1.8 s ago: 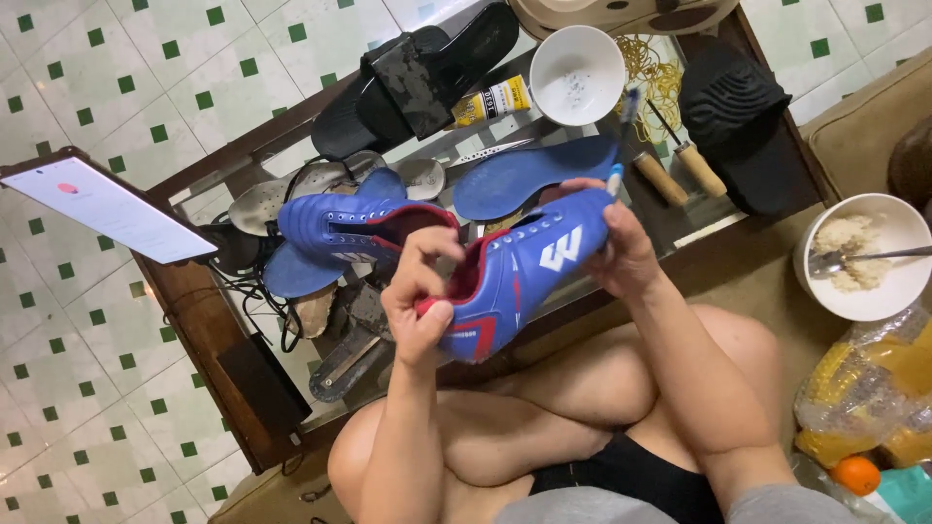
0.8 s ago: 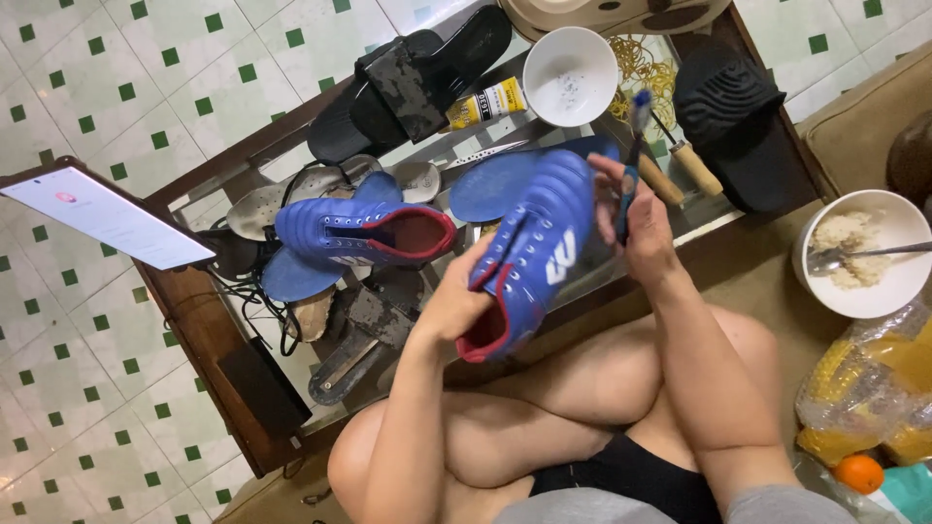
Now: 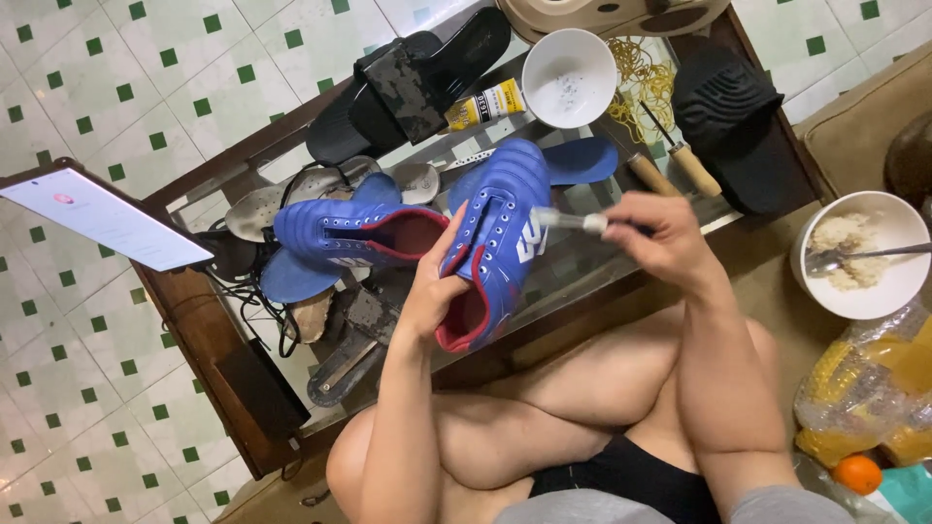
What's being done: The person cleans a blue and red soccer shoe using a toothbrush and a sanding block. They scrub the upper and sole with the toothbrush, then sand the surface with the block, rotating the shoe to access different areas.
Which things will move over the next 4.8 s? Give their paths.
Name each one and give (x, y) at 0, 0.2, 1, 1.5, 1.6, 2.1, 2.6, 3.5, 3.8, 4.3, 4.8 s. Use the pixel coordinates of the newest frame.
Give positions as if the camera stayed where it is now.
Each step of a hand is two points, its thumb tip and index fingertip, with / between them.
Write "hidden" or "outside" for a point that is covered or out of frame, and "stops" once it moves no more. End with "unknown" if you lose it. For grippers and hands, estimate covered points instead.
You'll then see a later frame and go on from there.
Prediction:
blue and white toothbrush: (594, 223) (578, 240) (585, 207) (574, 226) (568, 259) (568, 259) (571, 231) (569, 245) (568, 238) (572, 235) (595, 191)
right hand: (601, 228)/(596, 231) (594, 244)/(586, 246) (596, 215)/(587, 213) (590, 236)/(578, 236) (580, 262)/(569, 261) (580, 261)/(575, 268) (586, 239)/(576, 244) (584, 251)/(575, 255) (587, 245)/(573, 249) (589, 243)/(577, 245) (605, 204)/(598, 204)

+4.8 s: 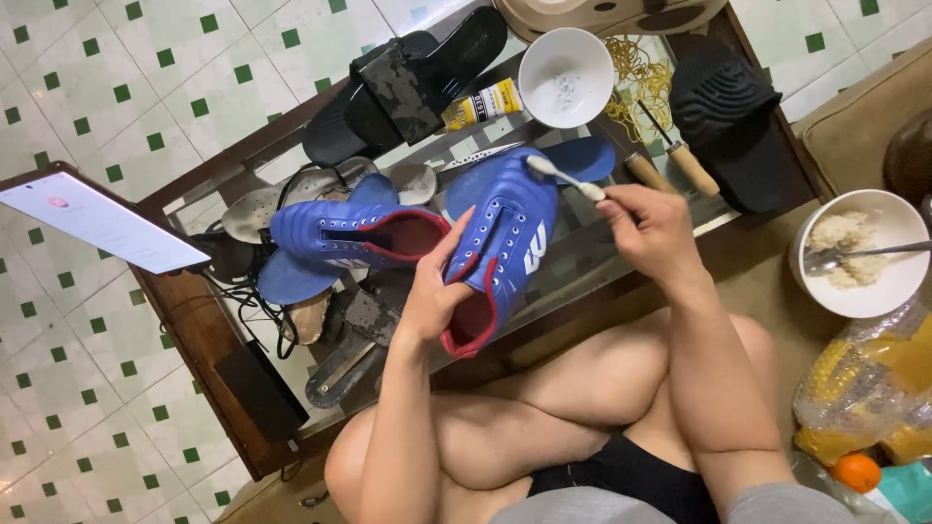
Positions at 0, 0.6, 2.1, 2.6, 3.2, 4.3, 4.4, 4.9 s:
blue and red soccer shoe: (501, 250) (497, 235) (501, 230) (511, 234) (510, 236) (503, 229) (503, 228) (517, 234)
blue and white toothbrush: (593, 191) (553, 217) (577, 188) (591, 186) (565, 212) (551, 224) (568, 201) (609, 185)
right hand: (602, 203)/(596, 204) (559, 225)/(558, 223) (579, 208)/(573, 207) (591, 205)/(584, 202) (563, 226)/(559, 220) (554, 234)/(552, 226) (570, 215)/(570, 207) (613, 201)/(606, 191)

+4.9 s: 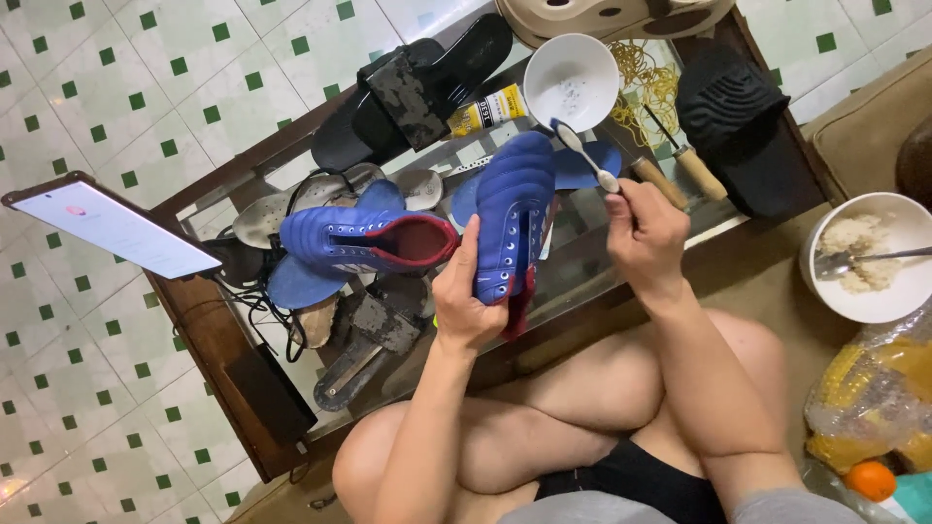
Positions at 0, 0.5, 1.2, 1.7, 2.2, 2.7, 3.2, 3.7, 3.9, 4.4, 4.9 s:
blue and red soccer shoe: (514, 230) (517, 233) (512, 226) (512, 234) (548, 263) (508, 281) (510, 289) (511, 288) (508, 289) (502, 292) (496, 289)
blue and white toothbrush: (607, 180) (580, 213) (593, 202) (557, 240) (607, 181) (580, 234) (577, 284) (586, 257) (590, 238) (625, 189) (578, 244)
left hand: (504, 274)/(477, 212) (518, 272)/(490, 223) (512, 266)/(480, 217) (506, 277)/(480, 221) (551, 326)/(521, 227) (492, 286)/(517, 245) (518, 313)/(506, 228) (518, 318)/(508, 235) (511, 318)/(514, 245) (503, 308)/(526, 247) (483, 297)/(513, 247)
right hand: (612, 197)/(605, 187) (585, 220)/(585, 213) (604, 211)/(603, 206) (572, 236)/(571, 224) (564, 212)/(566, 218) (600, 236)/(580, 236) (598, 272)/(599, 284) (616, 255)/(616, 271) (613, 241)/(606, 254) (645, 203)/(640, 204) (597, 238)/(586, 240)

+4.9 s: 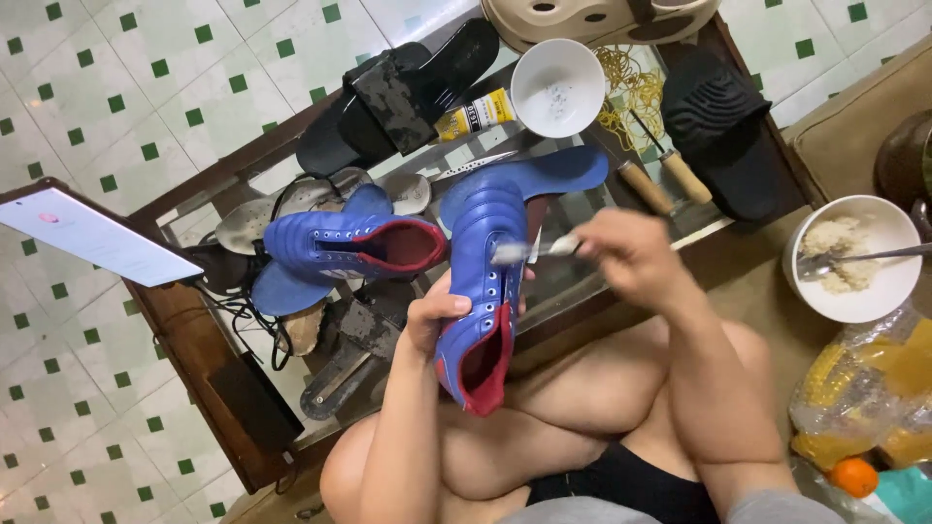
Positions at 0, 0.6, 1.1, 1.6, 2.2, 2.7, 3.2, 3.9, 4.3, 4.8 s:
blue and red soccer shoe: (484, 291) (390, 278) (378, 273) (420, 271) (475, 300) (496, 299) (493, 300) (494, 318) (495, 313) (496, 308)
blue and white toothbrush: (564, 246) (590, 207) (646, 211) stops
reddish-brown sanding block: (536, 220) (536, 220) (536, 220) (522, 228) (545, 178) (541, 228) (548, 218) hidden hidden hidden
left hand: (470, 300)/(501, 249) (353, 302)/(423, 223) (332, 300)/(418, 221) (383, 276)/(451, 222) (470, 309)/(468, 238) (494, 308)/(506, 240) (496, 310)/(513, 247) (521, 306)/(514, 229) (527, 307)/(507, 225) (525, 303)/(501, 223)
right hand: (583, 240)/(572, 242) (607, 201)/(609, 196) (537, 256)/(516, 231) (508, 238)/(519, 232) (558, 196)/(562, 190) (546, 227)/(529, 243) (557, 215)/(539, 228) (531, 245)/(526, 263) (541, 247)/(519, 259) (536, 227)/(526, 237)

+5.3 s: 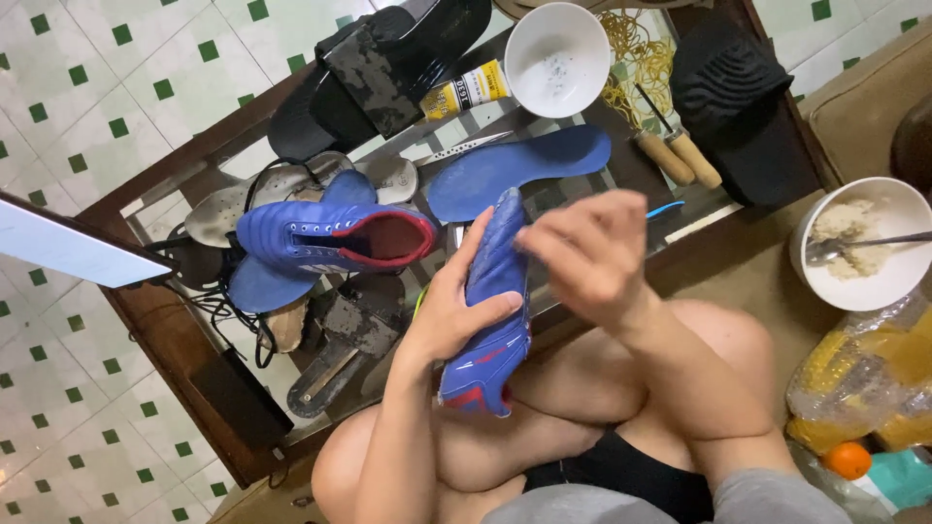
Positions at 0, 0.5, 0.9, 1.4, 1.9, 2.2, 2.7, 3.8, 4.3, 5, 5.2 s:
blue and red soccer shoe: (489, 306) (491, 303) (491, 300) (481, 301) (474, 296) (471, 296) (480, 296) (494, 289) (492, 289) (495, 281) (492, 281)
reddish-brown sanding block: hidden hidden (549, 210) (531, 232) (537, 222) (531, 218) (517, 247) (575, 186) (549, 214) (568, 198) (564, 192)
left hand: (519, 306)/(492, 212) (519, 305)/(492, 209) (509, 303)/(490, 208) (489, 309)/(488, 248) (453, 282)/(502, 244) (446, 280)/(503, 244) (468, 288)/(476, 233) (515, 276)/(479, 207) (514, 278)/(474, 200) (514, 294)/(467, 200) (513, 297)/(466, 200)
right hand: (544, 229)/(517, 240) (544, 197)/(533, 208) (555, 191)/(542, 198) (542, 216)/(521, 223) (541, 213)/(531, 216) (537, 211)/(530, 214) (525, 230)/(508, 240) (521, 221)/(526, 219) (493, 269)/(498, 267) (517, 231)/(511, 243) (515, 218)/(519, 227)

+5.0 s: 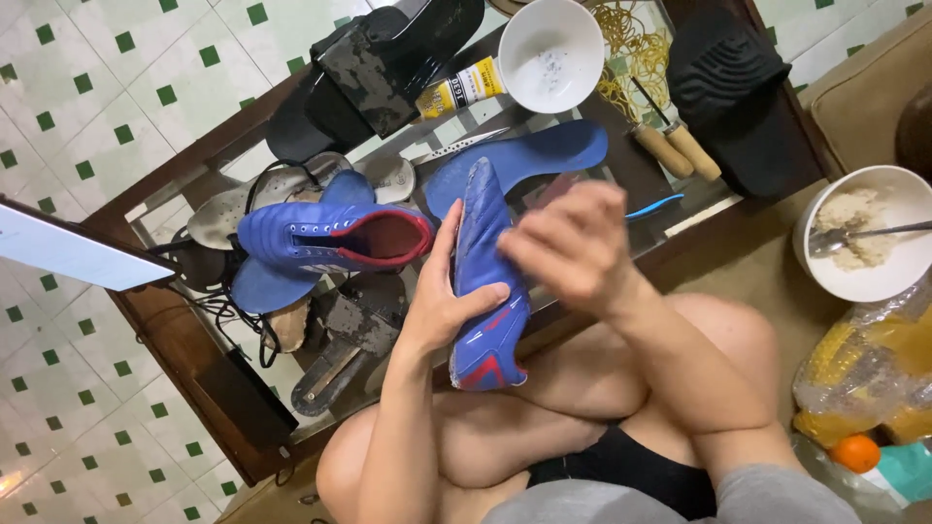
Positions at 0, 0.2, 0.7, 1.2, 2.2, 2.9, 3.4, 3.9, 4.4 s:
reddish-brown sanding block: (553, 195) (551, 188) (546, 190) (541, 193) (526, 212) (528, 212) (555, 182) (526, 209) (540, 189)
left hand: (507, 291)/(459, 200) (506, 294)/(458, 200) (490, 294)/(467, 201) (468, 282)/(461, 206) (470, 292)/(466, 206) (479, 292)/(470, 204) (474, 287)/(461, 204) (481, 287)/(463, 203) (484, 292)/(467, 203)
right hand: (504, 229)/(500, 241) (502, 216)/(508, 225) (529, 209)/(513, 219) (499, 232)/(504, 243) (489, 258)/(489, 267) (494, 250)/(484, 260) (524, 196)/(513, 209) (492, 247)/(482, 254) (499, 223)/(495, 231)

